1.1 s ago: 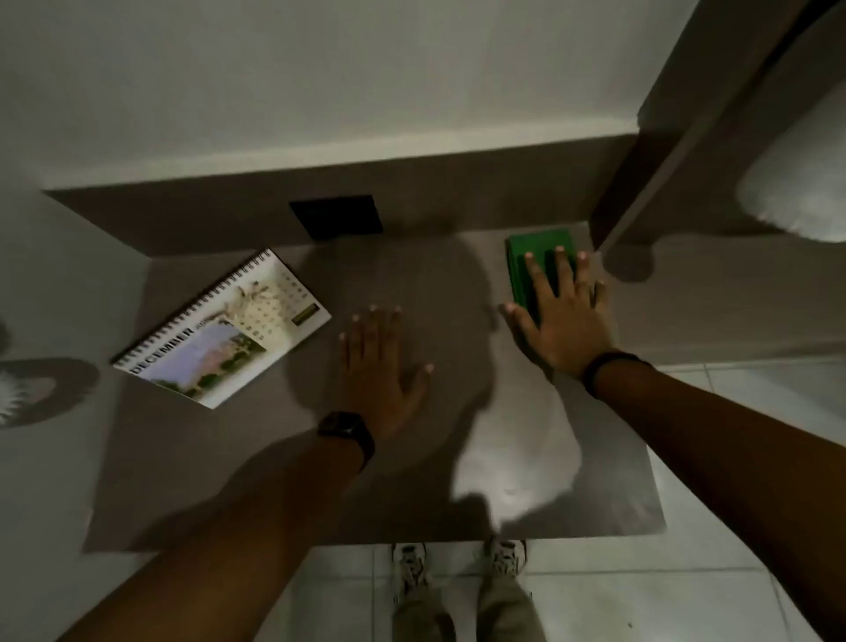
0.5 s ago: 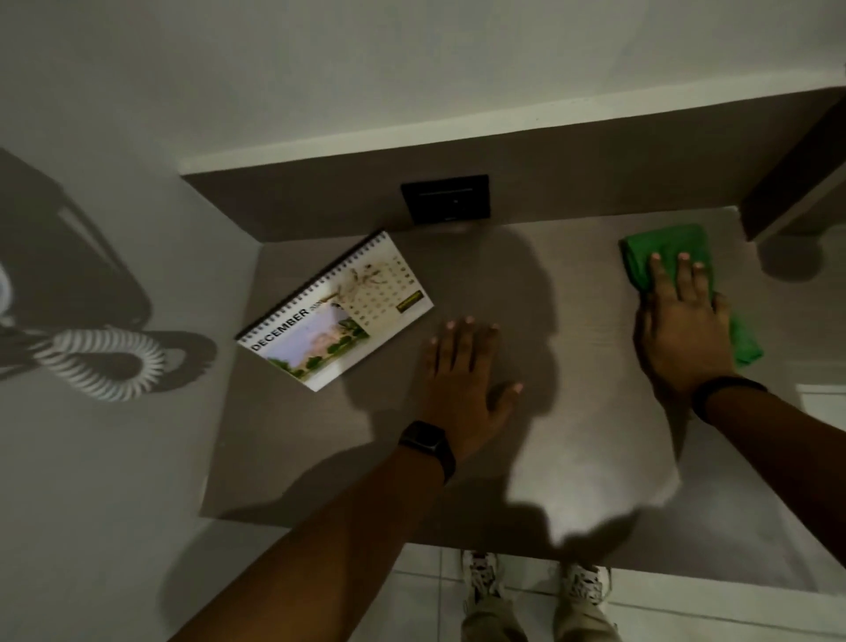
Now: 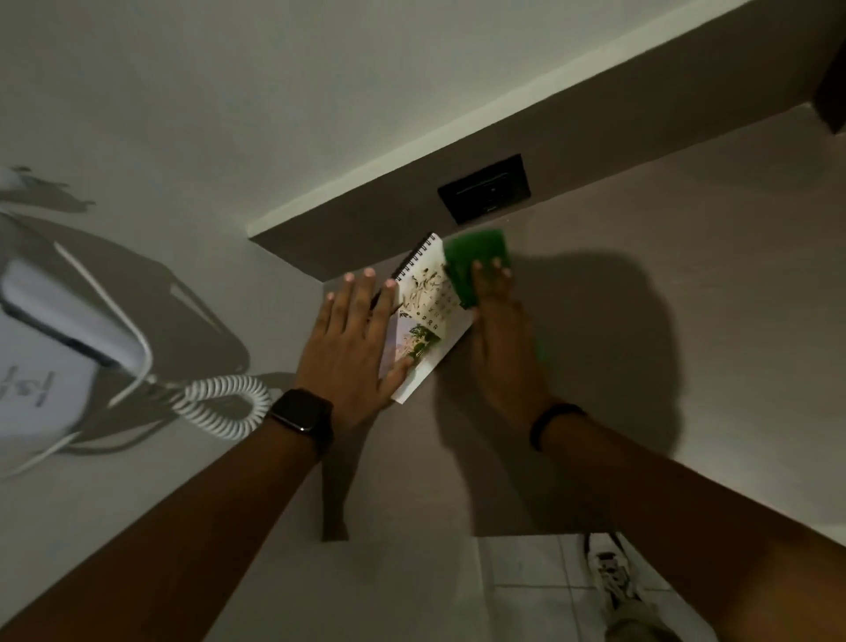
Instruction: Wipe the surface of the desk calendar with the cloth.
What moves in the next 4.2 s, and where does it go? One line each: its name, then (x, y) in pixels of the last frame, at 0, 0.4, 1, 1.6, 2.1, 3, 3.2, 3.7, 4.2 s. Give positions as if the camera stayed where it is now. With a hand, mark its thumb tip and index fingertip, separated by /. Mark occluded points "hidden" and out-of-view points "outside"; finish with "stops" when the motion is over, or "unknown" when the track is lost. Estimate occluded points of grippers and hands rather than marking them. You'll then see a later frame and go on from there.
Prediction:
green cloth: (492, 294) (442, 316) (442, 321) (424, 327) (406, 326) (417, 313) (390, 329) (402, 333) (408, 304)
spiral-bound desk calendar: (412, 320) (419, 321) (413, 315) (390, 325) (382, 325) (373, 323) stops
left hand: (411, 352)/(384, 286) (401, 365)/(384, 289) (391, 377)/(381, 292) (355, 409)/(357, 329) (343, 405)/(350, 341) (329, 404)/(340, 343) (333, 399)/(343, 342) (335, 407)/(343, 345) (334, 410)/(343, 347)
right hand: (478, 317)/(485, 270) (424, 355)/(416, 302) (407, 365)/(421, 300) (407, 373)/(406, 312) (389, 375)/(375, 315) (402, 344)/(402, 290) (373, 369)/(365, 313) (389, 372)/(382, 315) (394, 337)/(391, 280)

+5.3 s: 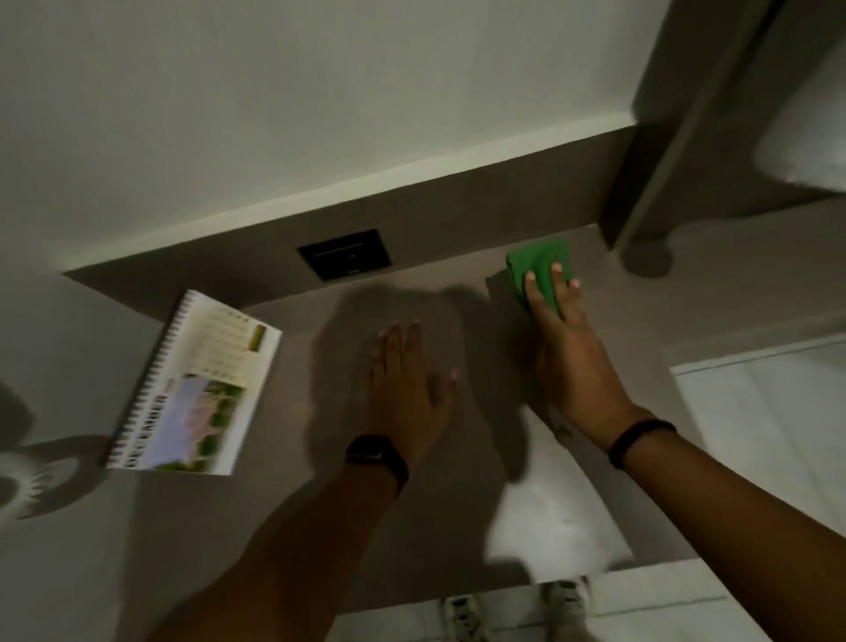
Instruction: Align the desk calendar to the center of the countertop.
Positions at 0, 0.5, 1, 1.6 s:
green cloth: (549, 294) (589, 313) (569, 315) (569, 315)
left hand: (450, 373)/(412, 324) (492, 363)/(461, 325) (304, 418)/(240, 455) (234, 450)/(169, 459)
right hand: (546, 341)/(539, 274) (541, 325)/(550, 289) (355, 351)/(349, 323) (263, 346)/(254, 331)

